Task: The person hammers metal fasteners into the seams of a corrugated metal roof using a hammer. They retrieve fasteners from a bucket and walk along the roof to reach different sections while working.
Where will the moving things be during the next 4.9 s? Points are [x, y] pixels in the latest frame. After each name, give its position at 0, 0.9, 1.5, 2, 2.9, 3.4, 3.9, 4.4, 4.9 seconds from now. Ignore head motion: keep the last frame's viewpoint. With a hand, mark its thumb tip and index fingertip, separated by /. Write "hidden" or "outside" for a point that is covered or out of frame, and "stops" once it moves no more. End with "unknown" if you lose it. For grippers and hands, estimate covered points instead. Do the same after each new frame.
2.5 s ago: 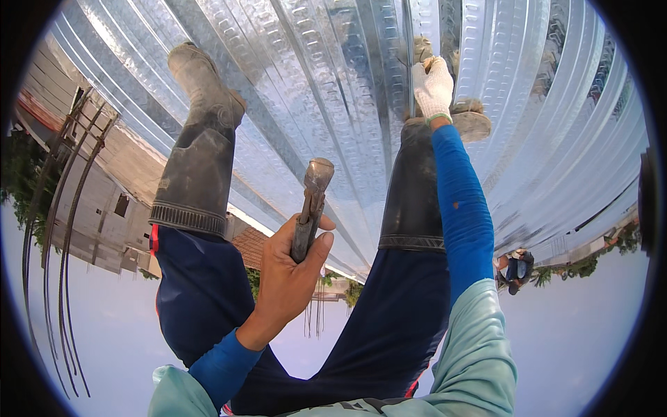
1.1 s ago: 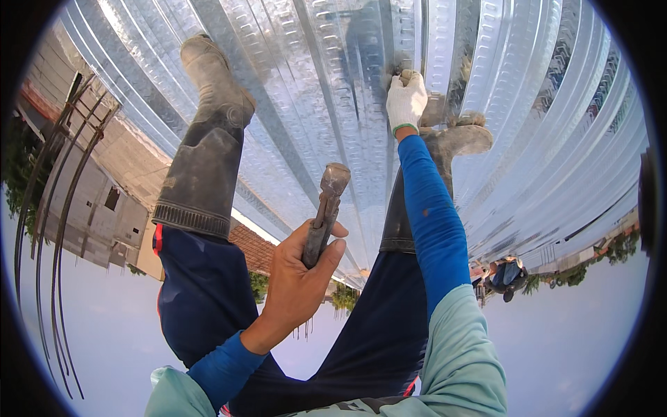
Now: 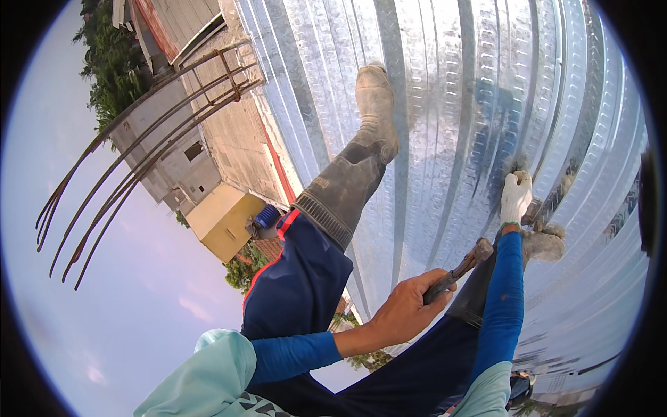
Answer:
long-handled metal pincers: [456, 273] [469, 269] [409, 205] [430, 245] [428, 275] [423, 259] [420, 255] [426, 257] [415, 226]
left hand: [453, 293]/[452, 289] [455, 295]/[458, 287] [418, 229]/[424, 237] [436, 244]/[463, 224] [429, 238]/[454, 261] [436, 251]/[446, 282] [429, 256]/[439, 285] [440, 258]/[450, 284] [376, 200]/[449, 239]
right hand: [512, 176]/[514, 176] [515, 177]/[516, 180] [515, 203]/[516, 202] [431, 307]/[446, 300] [550, 232]/[550, 224] [514, 171]/[511, 173] [518, 170]/[517, 170] [513, 180]/[509, 184] [420, 303]/[420, 299]

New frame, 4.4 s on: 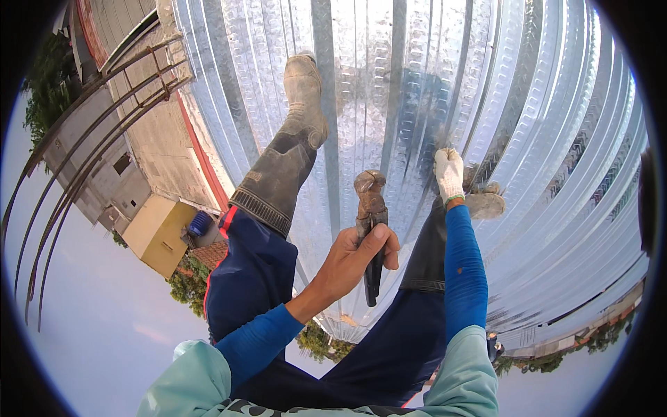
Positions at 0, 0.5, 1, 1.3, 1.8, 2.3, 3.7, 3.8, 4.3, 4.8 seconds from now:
long-handled metal pincers: [372, 227] [358, 195] [198, 134] [166, 125] [105, 45] hidden [123, 9] [129, 5] [133, 11] [147, 3]
small bunch of metal nails: hidden hidden hidden hidden [127, 119] [94, 19] outside outside hidden hidden
left hand: [386, 225]/[400, 252] [316, 174]/[393, 204] [180, 112]/[224, 128] [145, 107]/[190, 126] [132, 96]/[127, 105] [140, 16]/[102, 20] [169, 2]/outside outside [199, 27]/[200, 16] [186, 43]/[188, 39]
right hand: [446, 154]/[443, 158] [376, 271]/[375, 266] [253, 181]/[284, 133] [154, 156]/[181, 163] [85, 80]/[105, 56] unknown

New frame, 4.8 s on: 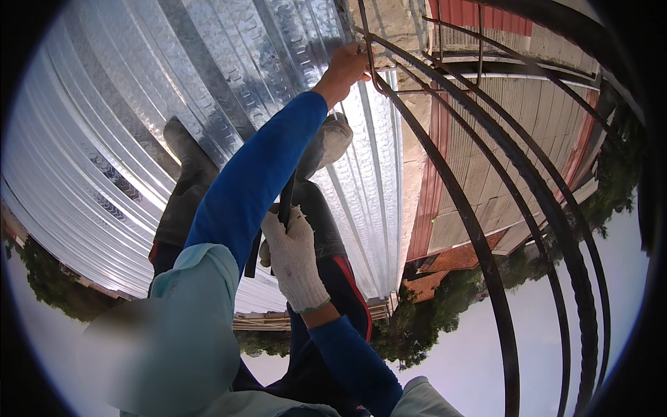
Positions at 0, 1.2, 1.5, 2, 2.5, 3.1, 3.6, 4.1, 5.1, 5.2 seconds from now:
long-handled metal pincers: [279, 208] [296, 171] [275, 131] [299, 80] [297, 66] [295, 66] [299, 68] [299, 80] [250, 96] [250, 96]
left hand: [374, 53]/[375, 55] [290, 148]/[300, 161] [269, 128]/[282, 142] [294, 82]/[306, 89] [296, 69]/[309, 67] [295, 62]/[308, 58] [300, 44]/[316, 53] [300, 52]/[315, 72] [240, 78]/[253, 93] [235, 78]/[248, 92]
right hand: [265, 215]/[267, 221] [281, 187]/[283, 193] [276, 144]/[286, 146] [298, 82]/[317, 82] [291, 53]/[312, 53] [272, 61]/[295, 65] [275, 65]/[296, 73] [287, 77]/[301, 89] [241, 87]/[260, 89] [241, 86]/[263, 82]

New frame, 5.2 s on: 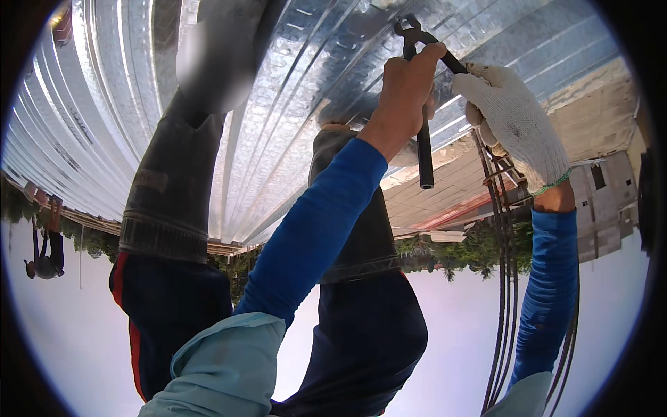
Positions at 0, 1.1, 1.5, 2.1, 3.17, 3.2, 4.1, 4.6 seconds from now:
long-handled metal pincers: [434, 83] [435, 78] [440, 92] [435, 73] [453, 72] [453, 72] [443, 83] [450, 108]
left hand: [441, 48]/[428, 72] [440, 48]/[442, 71] [460, 62]/[448, 95] [439, 32]/[434, 66] [445, 23]/[460, 43] [445, 24]/[460, 42] [447, 47]/[446, 69] [472, 71]/[446, 111]
right hand: [454, 79]/[460, 95] [444, 97]/[446, 91] [447, 114]/[453, 110] [447, 96]/[456, 74] [473, 71]/[471, 56] [473, 70]/[471, 56] [461, 108]/[444, 108] [475, 157]/[466, 149]

